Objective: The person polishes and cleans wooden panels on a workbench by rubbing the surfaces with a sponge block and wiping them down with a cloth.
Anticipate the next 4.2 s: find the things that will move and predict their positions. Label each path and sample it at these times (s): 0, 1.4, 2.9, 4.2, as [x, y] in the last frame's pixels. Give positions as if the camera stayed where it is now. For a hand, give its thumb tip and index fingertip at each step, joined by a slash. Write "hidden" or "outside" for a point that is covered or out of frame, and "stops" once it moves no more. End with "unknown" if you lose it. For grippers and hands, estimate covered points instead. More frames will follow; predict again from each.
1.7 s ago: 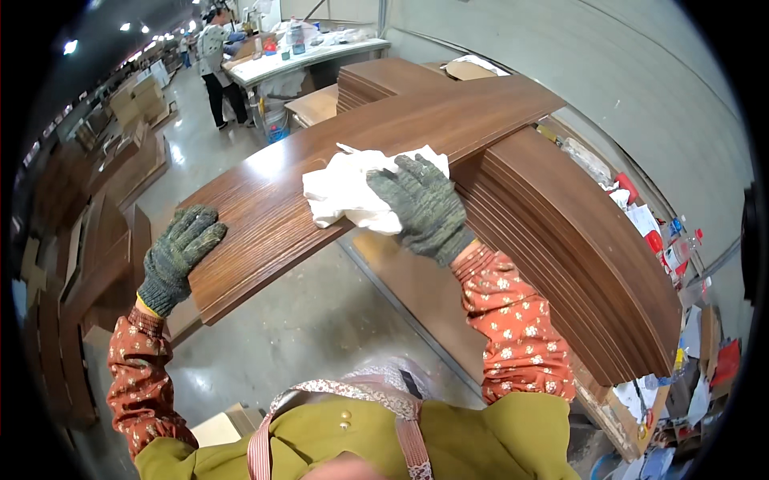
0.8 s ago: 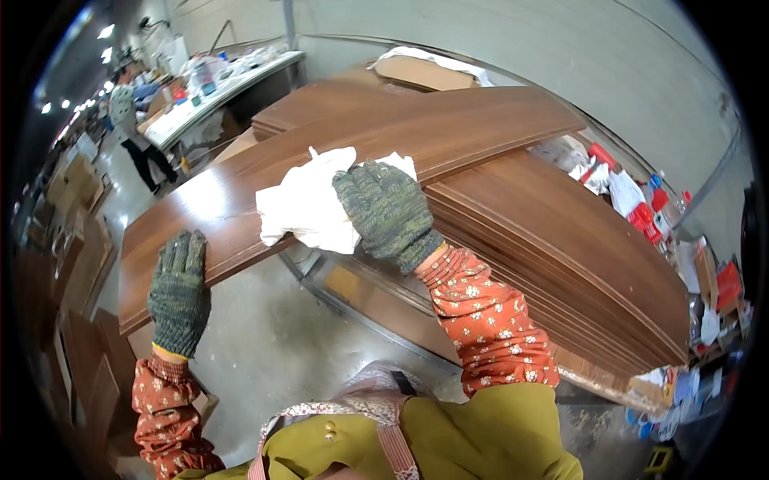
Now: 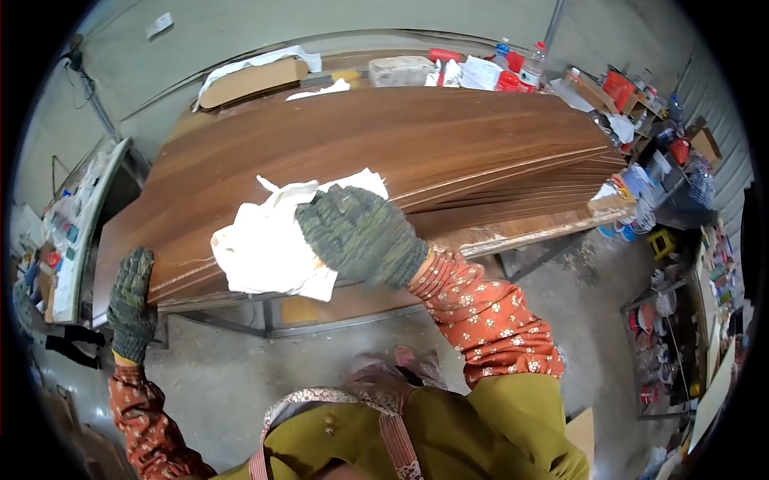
long brown wooden panel: [342, 162] [439, 145] [521, 118] [321, 47]
white wiping cloth: [286, 238] [514, 149] [637, 140] hidden
left hand: [142, 298]/[147, 260] [175, 257]/[190, 213] [386, 118]/[424, 92] [461, 176]/[459, 158]
right hand: [325, 244]/[303, 215] [524, 173]/[532, 139] [627, 147]/[629, 145] [582, 10]/[590, 15]

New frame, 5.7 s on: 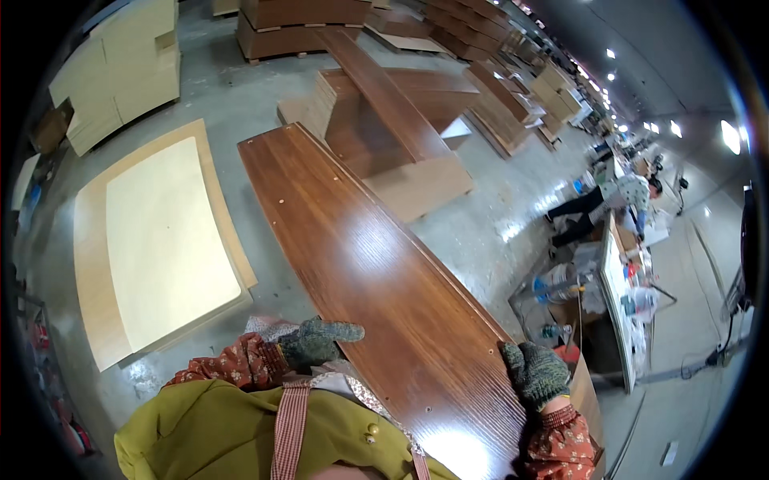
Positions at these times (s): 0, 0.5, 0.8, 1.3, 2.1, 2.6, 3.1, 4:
long brown wooden panel: [390, 306] [369, 222] [361, 185] [350, 125] [349, 126] [364, 130] [396, 87] hidden
left hand: [345, 337]/[349, 344] [369, 238]/[372, 239] [360, 179]/[364, 183] [334, 124]/[337, 129] [346, 141]/[341, 156] [338, 142]/[340, 138] [358, 175]/[357, 176] [412, 385]/[410, 381]
right hand: [508, 350]/[518, 357] [483, 263]/[490, 276] [465, 209]/[472, 224] [419, 156]/[426, 173] [415, 174]/[427, 171] [391, 184]/[407, 178] [330, 244]/[331, 256] [299, 365]/[293, 371]

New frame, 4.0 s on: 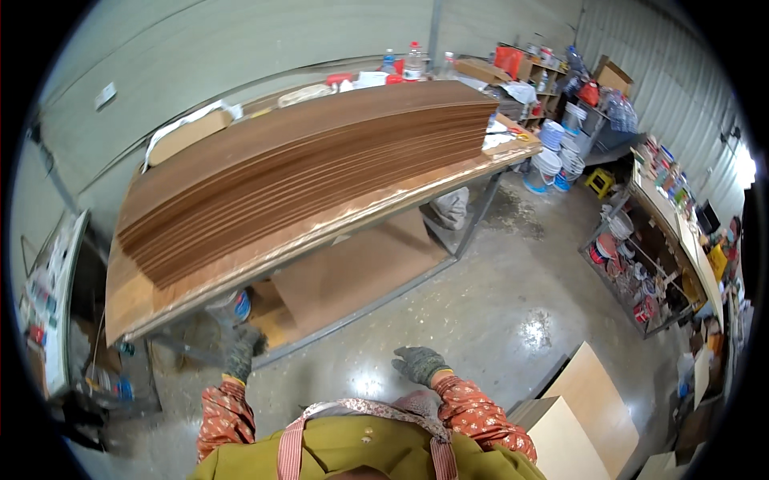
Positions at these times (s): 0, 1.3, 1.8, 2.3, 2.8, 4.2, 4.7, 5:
white wiping cloth: [499, 132] [495, 73] [345, 99] [332, 84] [329, 87] [137, 201] [179, 134] [344, 41]
left hand: [256, 328]/[259, 332] [293, 129]/[288, 129] [289, 116]/[287, 113] [220, 166]/[214, 155] [180, 208]/[173, 202] [253, 200]/[239, 180] [240, 203]/[233, 182] [254, 129]/[255, 116]
right hand: [396, 363]/[401, 352] [503, 87]/[506, 83] [354, 132]/[336, 116] [355, 105]/[350, 95] [358, 104]/[347, 96] [162, 201]/[138, 204] [244, 175]/[214, 177] [410, 139]/[382, 134]

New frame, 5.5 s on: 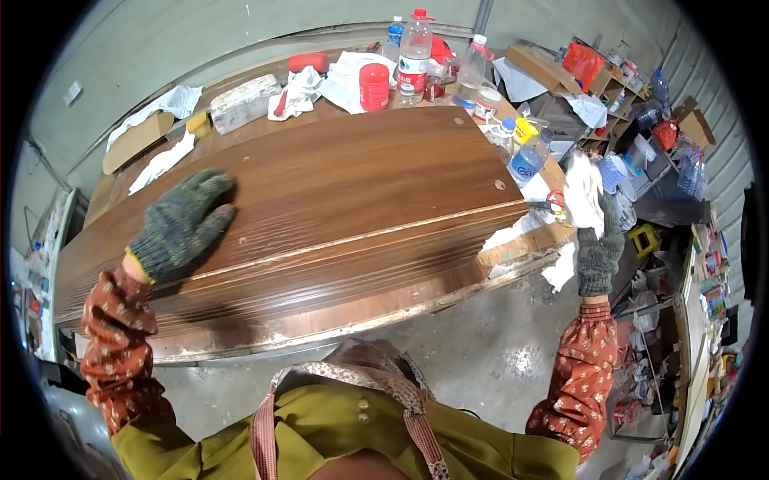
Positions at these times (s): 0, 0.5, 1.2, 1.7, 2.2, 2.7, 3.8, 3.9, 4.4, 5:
white wiping cloth: [583, 204] [416, 219] [365, 133] [257, 160] [249, 166] [250, 162] [118, 333] [113, 364] [200, 467] [91, 334]
tan sponge block: hidden hidden [452, 204] [448, 188] [473, 124] [504, 162] [427, 235] [366, 254] [74, 318] [456, 231]
left hand: [222, 218]/[232, 185] [384, 253]/[427, 205] [345, 173]/[353, 140] [261, 191]/[243, 163] [255, 195]/[229, 168] [258, 190]/[226, 165] [124, 330]/[114, 327] [118, 371]/[113, 357] [203, 471]/[202, 467] [110, 362]/[95, 358]
right hand: [579, 218]/[590, 193] [473, 207]/[469, 156] [481, 213]/[478, 197] [449, 208]/[446, 176] [488, 117]/[471, 108] [497, 177]/[494, 144] [457, 233]/[405, 238] [406, 242]/[333, 248] [80, 310]/[66, 300] [454, 247]/[448, 190]

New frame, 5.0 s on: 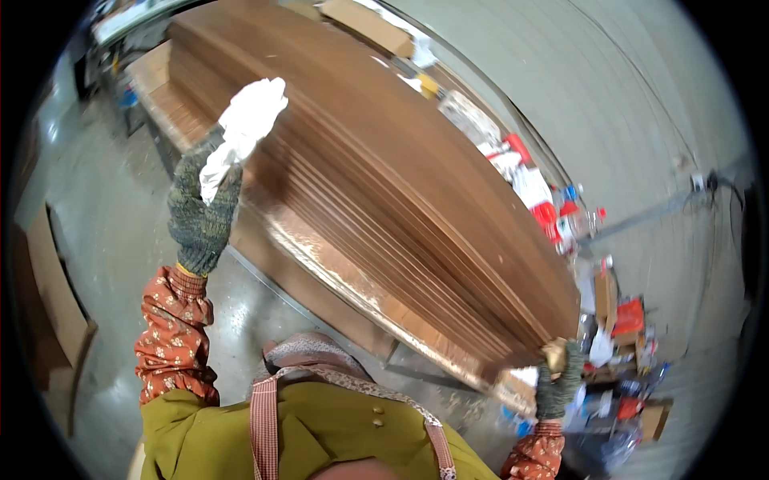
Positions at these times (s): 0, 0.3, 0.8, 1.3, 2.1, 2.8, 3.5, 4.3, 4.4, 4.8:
white wiping cloth: [244, 126] [405, 118] [357, 112] [255, 116] [220, 131] [226, 193] [228, 183] [245, 180] [239, 177] [228, 180]
tan sponge block: [554, 356] [546, 372] [566, 389] [512, 391] [353, 290] [184, 263] [166, 246] [177, 226] [176, 231] [188, 243]
left hand: [230, 173]/[214, 148] [351, 154]/[369, 121] [321, 137]/[330, 104] [245, 138]/[239, 104] [207, 150]/[204, 121] [213, 200]/[220, 179] [220, 195]/[239, 174] [233, 189]/[253, 158] [229, 188]/[248, 158] [218, 197]/[239, 170]
right hand: [544, 359]/[566, 342] [534, 377]/[566, 365] [558, 394]/[586, 386] [504, 388]/[532, 383] [348, 285]/[365, 278] [196, 262]/[182, 246] [179, 250]/[167, 228] [193, 242]/[175, 225] [192, 242]/[174, 226] [195, 255]/[189, 227]

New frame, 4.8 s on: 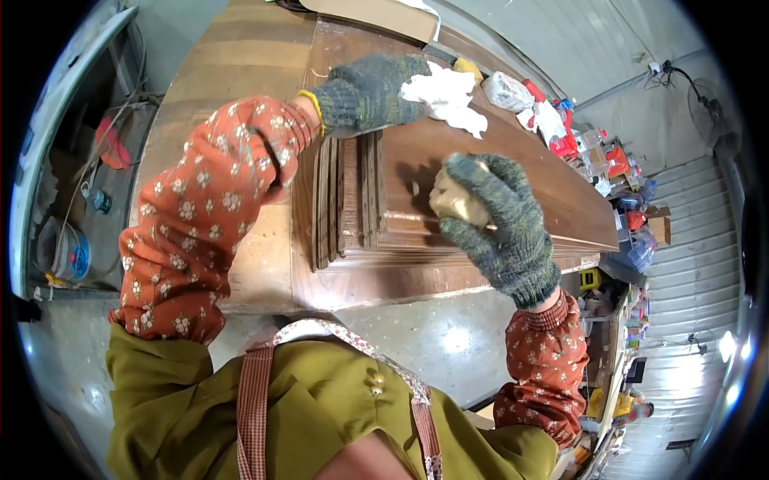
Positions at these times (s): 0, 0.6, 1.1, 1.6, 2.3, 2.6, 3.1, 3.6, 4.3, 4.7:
white wiping cloth: [442, 96] [444, 92] [440, 86] [443, 90] [450, 89] [445, 90] [451, 84] [439, 85] [483, 152] [453, 151]
tan sponge block: [459, 198] [420, 203] [474, 161] [473, 169] [392, 191] [397, 204] [392, 202] [403, 206] [538, 204] [602, 234]
left hand: [444, 120]/[443, 85] [440, 114]/[444, 77] [439, 107]/[450, 74] [423, 113]/[431, 74] [429, 111]/[429, 71] [429, 116]/[434, 73] [439, 119]/[453, 76] [410, 102]/[417, 71] [454, 173]/[474, 134] [427, 176]/[443, 144]
right hand: [450, 228]/[461, 162] [442, 227]/[393, 201] [455, 191]/[449, 131] [497, 178]/[467, 132] [421, 212]/[404, 153] [422, 222]/[397, 184] [428, 222]/[410, 179] [448, 227]/[420, 189] [545, 217]/[548, 189] [599, 234]/[601, 221]

